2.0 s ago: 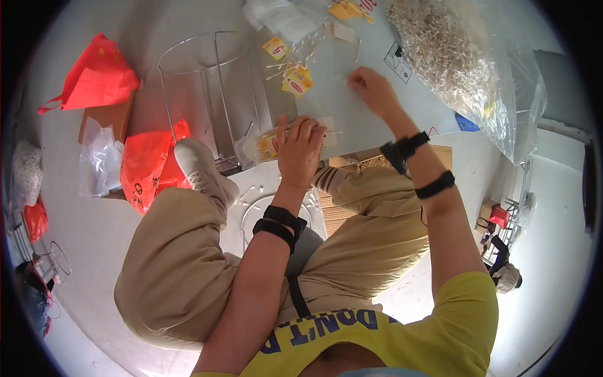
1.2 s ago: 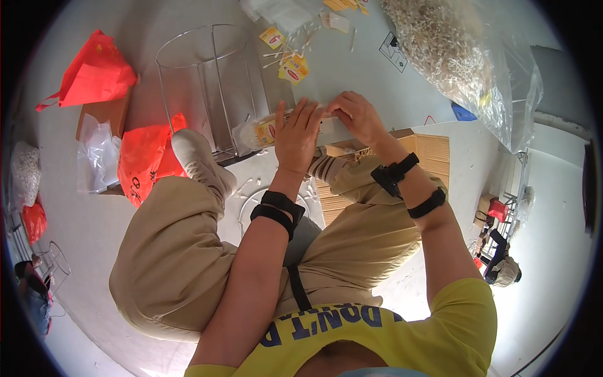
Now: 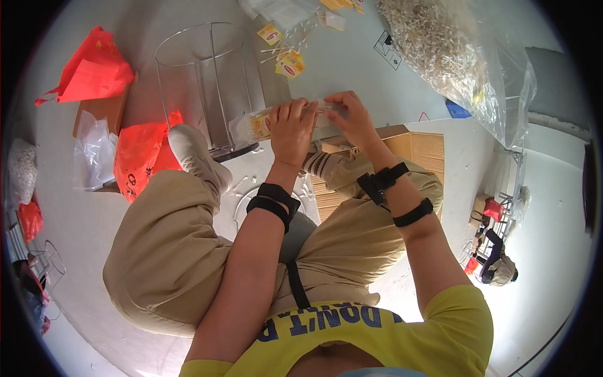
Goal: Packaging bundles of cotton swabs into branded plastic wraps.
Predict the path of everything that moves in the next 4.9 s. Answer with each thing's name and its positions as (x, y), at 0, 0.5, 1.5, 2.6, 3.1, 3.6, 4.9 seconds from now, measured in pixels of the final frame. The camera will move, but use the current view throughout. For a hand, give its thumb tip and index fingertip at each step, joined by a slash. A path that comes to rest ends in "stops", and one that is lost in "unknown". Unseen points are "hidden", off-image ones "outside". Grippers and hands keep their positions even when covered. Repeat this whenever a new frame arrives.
single cotton swab: hidden hidden hidden hidden (305, 41) (329, 85) (313, 97)
left hand: (315, 116)/(315, 102) (315, 123)/(313, 105) (312, 127)/(316, 108) (327, 139)/(317, 108) (330, 143)/(318, 116) (327, 140)/(320, 108) (327, 141)/(319, 107)
right hand: (329, 111)/(329, 105) (326, 112)/(327, 106) (329, 108)/(332, 103) (336, 102)/(332, 94) (303, 39)/(318, 41) (342, 93)/(344, 91) (327, 101)/(327, 98)

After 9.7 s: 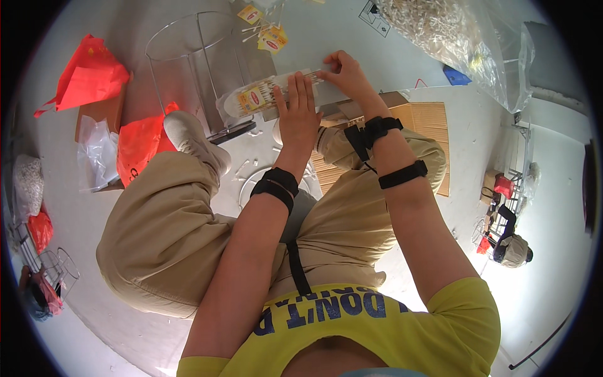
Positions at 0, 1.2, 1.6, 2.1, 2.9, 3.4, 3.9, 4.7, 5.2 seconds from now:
single cotton swab: hidden hidden hidden hidden hidden (277, 22) (313, 26) (305, 70) hidden
right hand: (317, 72)/(326, 65) (317, 70)/(327, 64) (317, 74)/(328, 64) (320, 72)/(324, 64) (322, 78)/(328, 62) (276, 22)/(294, 14) (321, 33)/(326, 30) (311, 70)/(309, 70) (313, 69)/(313, 65)

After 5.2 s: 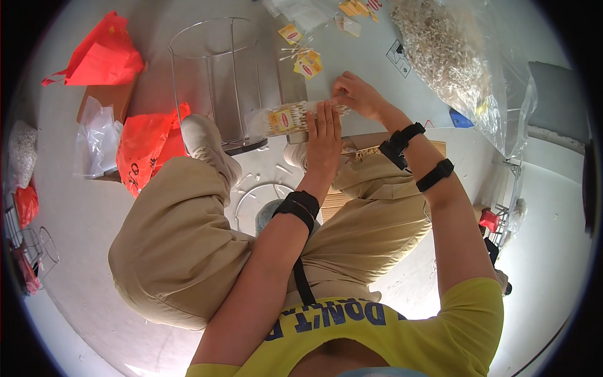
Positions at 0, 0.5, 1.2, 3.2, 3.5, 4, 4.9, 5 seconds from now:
small bunch of cotton swabs: (289, 53) (290, 54) (321, 83) (323, 86) (322, 84) (324, 78) (329, 98) (332, 97)
right hand: (335, 99)/(336, 95) (304, 48)/(306, 38) (333, 81)/(334, 78) (335, 95)/(336, 93) (336, 91)/(334, 88) (334, 86)/(332, 81) (336, 99)/(331, 96) (337, 98)/(332, 94)

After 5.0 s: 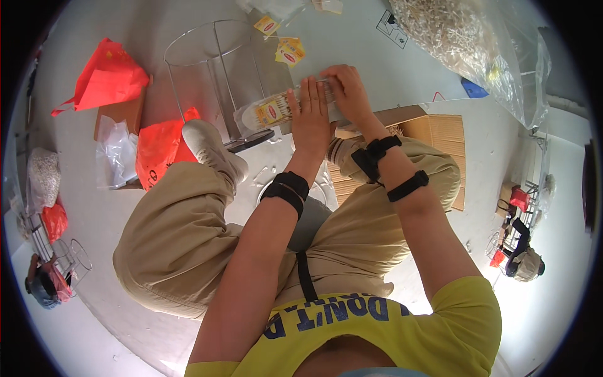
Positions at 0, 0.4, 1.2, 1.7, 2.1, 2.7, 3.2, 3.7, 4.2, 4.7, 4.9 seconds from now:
clear pack of cotton swabs with yellow label: (277, 108) (277, 109) (277, 109) (273, 110) (270, 107) (281, 104) (280, 105) (284, 106) (257, 109) (268, 113) (263, 116)
left hand: (335, 122)/(318, 83) (334, 120)/(320, 83) (325, 111)/(323, 80) (315, 112)/(314, 83) (309, 115)/(311, 87) (250, 96)/(246, 94) (250, 94)/(258, 104) (245, 97)/(261, 106) (238, 99)/(257, 104) (239, 111)/(252, 110) (235, 115)/(248, 111)
right hand: (331, 79)/(325, 76) (344, 70)/(328, 64) (333, 119)/(325, 78) (324, 124)/(319, 80) (312, 119)/(319, 79) (301, 129)/(319, 79) (273, 135)/(296, 81) (321, 72)/(321, 57) (270, 92)/(268, 73) (302, 86)/(301, 76) (305, 86)/(305, 76)

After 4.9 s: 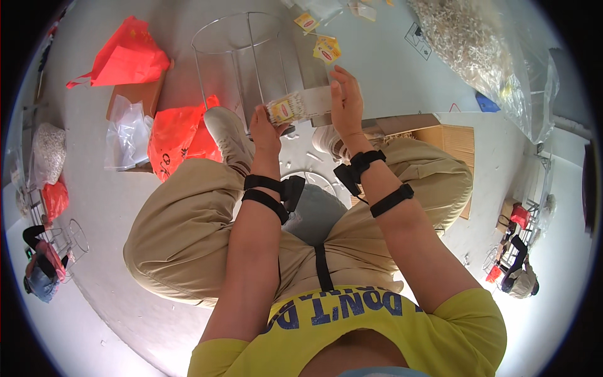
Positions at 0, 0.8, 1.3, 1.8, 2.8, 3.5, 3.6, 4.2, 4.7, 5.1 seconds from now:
clear pack of cotton swabs with yellow label: (287, 108) (238, 26) outside outside outside (256, 9) (254, 11) (256, 18) outside outside
left hand: (257, 105)/(270, 103) (200, 18)/(228, 10) outside outside (329, 31)/outside (317, 41)/(322, 12) (317, 41)/(320, 13) (327, 45)/outside (331, 45)/outside (316, 3)/outside
right hand: (334, 83)/(334, 74) outside outside outside (291, 18)/outside (286, 36)/outside (284, 36)/outside (310, 17)/outside (330, 9)/outside outside

